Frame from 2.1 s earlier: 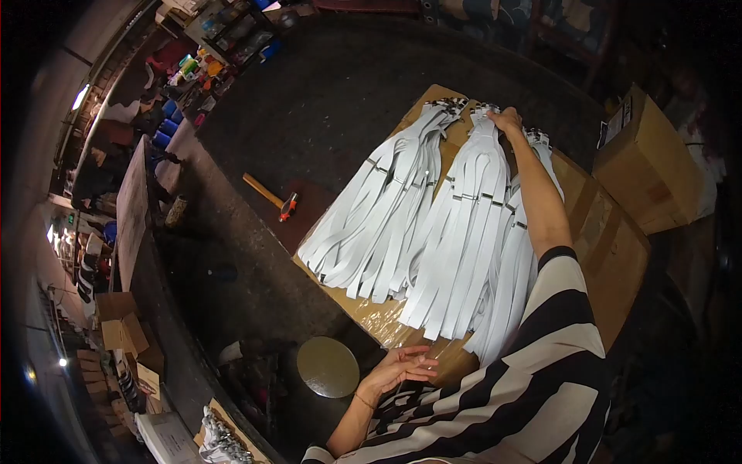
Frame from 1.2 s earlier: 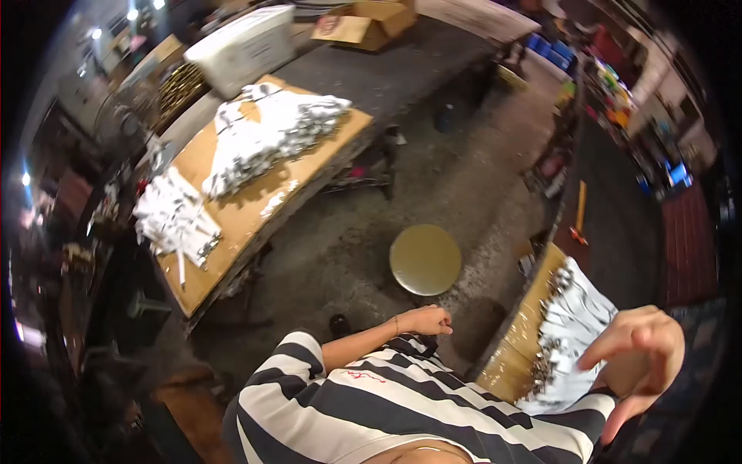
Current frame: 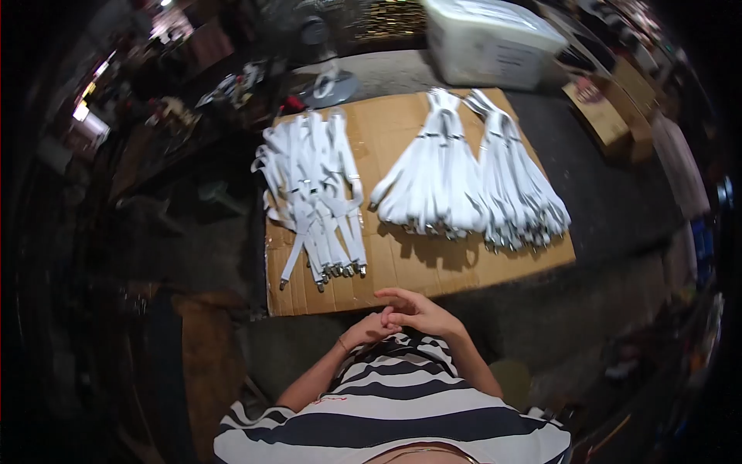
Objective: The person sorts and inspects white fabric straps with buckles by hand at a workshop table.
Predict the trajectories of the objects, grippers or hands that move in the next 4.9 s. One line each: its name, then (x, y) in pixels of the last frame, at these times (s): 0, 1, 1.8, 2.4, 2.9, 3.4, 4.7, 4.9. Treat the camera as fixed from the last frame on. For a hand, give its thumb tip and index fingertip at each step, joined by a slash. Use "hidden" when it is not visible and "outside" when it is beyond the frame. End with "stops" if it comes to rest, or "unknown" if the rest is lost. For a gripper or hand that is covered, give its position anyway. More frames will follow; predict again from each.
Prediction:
white Y-shaped suspender strap with metal clips: (308, 191) (274, 192) (275, 190) (281, 185) (270, 177) stops
left hand: (399, 328)/(398, 319) (299, 251)/(294, 245) (311, 262)/(310, 265) (304, 197)/(299, 199) (294, 189)/(295, 191) (290, 192)/(295, 193) stops
right hand: (390, 320)/(378, 297) (304, 240)/(311, 239) (308, 234)/(320, 233) (306, 190)/(317, 185) (317, 187)/(317, 186) (312, 185)/(309, 187) (310, 192)/(307, 193) (313, 190)/(307, 193)

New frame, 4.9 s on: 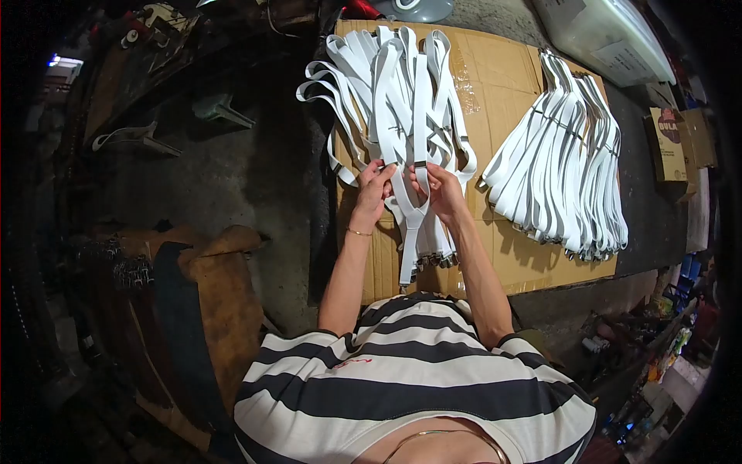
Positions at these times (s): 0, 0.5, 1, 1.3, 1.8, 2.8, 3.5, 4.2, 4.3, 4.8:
white Y-shaped suspender strap with metal clips: (406, 166) (401, 170) (404, 175) (405, 180) (410, 189) (461, 345) (474, 364) (470, 341) (476, 345) (497, 371)
left hand: (394, 166)/(392, 164) (388, 164)/(385, 161) (397, 182)/(395, 183) (402, 196)/(402, 197) (416, 221)/(419, 229) (404, 246)/(413, 252) (388, 238)/(403, 248) (392, 150)/(410, 166) (409, 153)/(429, 172) (482, 228)/(488, 225)
right hand: (430, 164)/(417, 164) (427, 175)/(432, 164) (415, 208)/(417, 206) (410, 209)/(416, 209) (413, 231)/(407, 235) (481, 375)/(474, 373) (493, 394)/(484, 397) (486, 378)/(478, 373) (488, 378)/(482, 372) (507, 398)/(496, 402)

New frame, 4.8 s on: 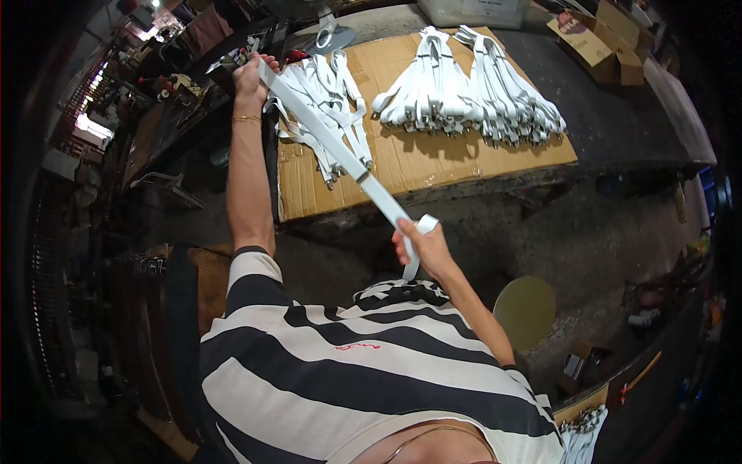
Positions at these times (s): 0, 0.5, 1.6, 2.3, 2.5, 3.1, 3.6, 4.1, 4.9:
white Y-shaped suspender strap with metal clips: (363, 177) (385, 234) (407, 240) (461, 297) (458, 294) (471, 278) (462, 279) (474, 305) (501, 370)
left hand: (255, 53)/(265, 56) (207, 51)/(217, 50) (216, 94)/(223, 99) (372, 217)/(381, 225) (370, 214)/(383, 222) (476, 264)/(480, 278) (455, 284)/(458, 292) (456, 317)/(454, 322) (423, 361)/(406, 360)
right hand: (400, 219)/(398, 240) (521, 363)/(518, 375) (526, 344)/(530, 354) (511, 327)/(499, 334) (504, 313)/(490, 321) (481, 261)/(476, 266) (509, 260)/(503, 256) (555, 284)/(550, 279) (625, 376)/(626, 375)

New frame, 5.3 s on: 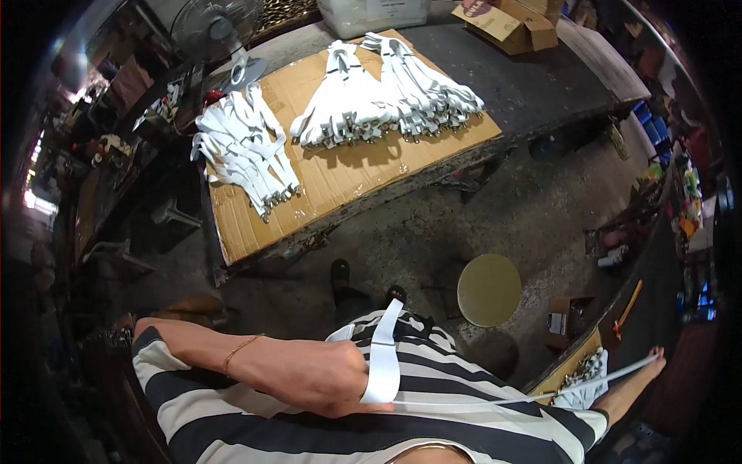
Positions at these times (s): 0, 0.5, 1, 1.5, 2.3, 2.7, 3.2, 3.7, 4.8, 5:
white Y-shaped suspender strap with metal clips: (510, 401) (525, 396) (526, 332) (411, 290) (372, 190) (353, 92) (341, 47) (312, 16) outside outside
left hand: (369, 414)/(342, 394) (358, 416)/(355, 401) (397, 349)/(370, 335) (387, 279)/(378, 267) (393, 247)/(397, 241) (368, 132)/(389, 107) (347, 129)/(353, 130) (365, 131)/(382, 117) (398, 40)/(406, 43) (378, 73)/(381, 75)
right hand: (663, 348)/(662, 345) (661, 350)/(662, 347) (639, 295)/(639, 293) (449, 283)/(448, 287) (365, 152)/(357, 166) outside outside unknown

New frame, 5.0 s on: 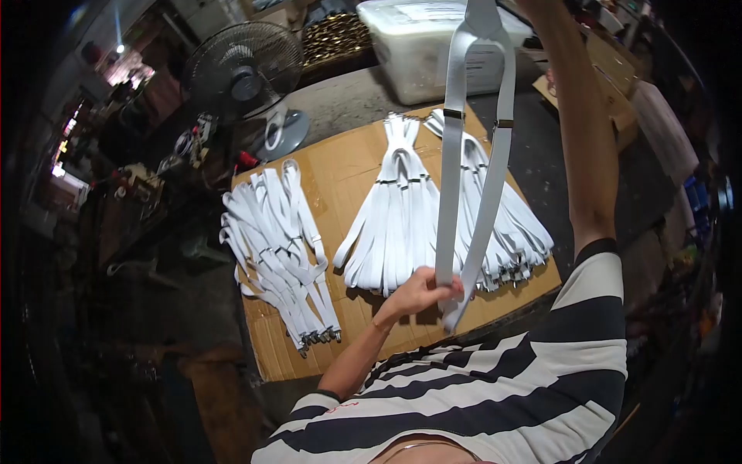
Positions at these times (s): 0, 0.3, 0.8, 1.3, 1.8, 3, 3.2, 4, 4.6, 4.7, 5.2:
white Y-shaped suspender strap with metal clips: (453, 139) (408, 175) (398, 205) (397, 213) (389, 204) (388, 205) (386, 204) (399, 198) stops
left hand: (453, 298)/(456, 296) (429, 299)/(428, 292) (416, 283)/(411, 271) (410, 272)/(410, 269) (400, 258)/(400, 255) (403, 259)/(397, 259) (397, 262)/(382, 257) (386, 267)/(376, 262) (402, 153)/(391, 144) (401, 153)/(392, 143) (339, 253)/(331, 246)
right hand: outside (408, 43)/(406, 45) (395, 110)/(399, 113) (397, 112)/(405, 120) (397, 151)/(397, 141) (417, 265)/(421, 259) (424, 268)/(429, 261) (442, 292)/(445, 281) (463, 274)/(465, 261) unknown

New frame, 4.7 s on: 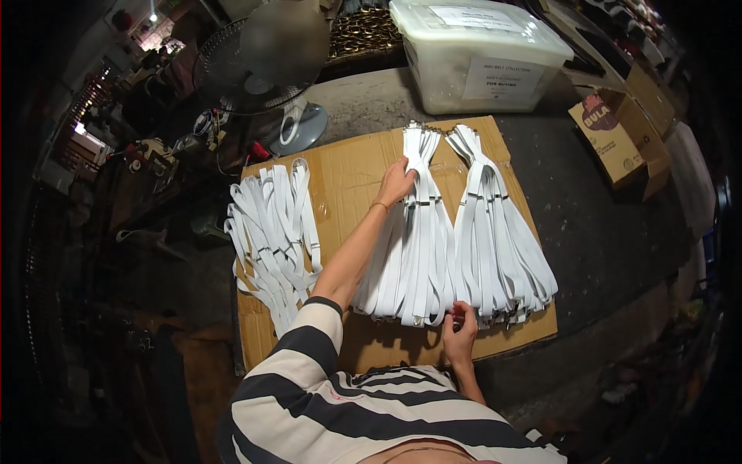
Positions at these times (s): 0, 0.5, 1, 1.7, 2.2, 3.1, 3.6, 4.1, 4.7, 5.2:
white Y-shaped suspender strap with metal clips: hidden (293, 263) (289, 272) (280, 273) (272, 297) (282, 356) (322, 418) (316, 422) (312, 402) (283, 378)
left hand: (412, 172)/(405, 160) (332, 270)/(324, 262) (313, 307)/(299, 306) (302, 312)/(300, 314) (291, 332)/(300, 339) (268, 323)/(274, 323) (227, 330)/(233, 334) (204, 325)/(209, 327) (211, 300)/(221, 305) (206, 285)/(211, 288)

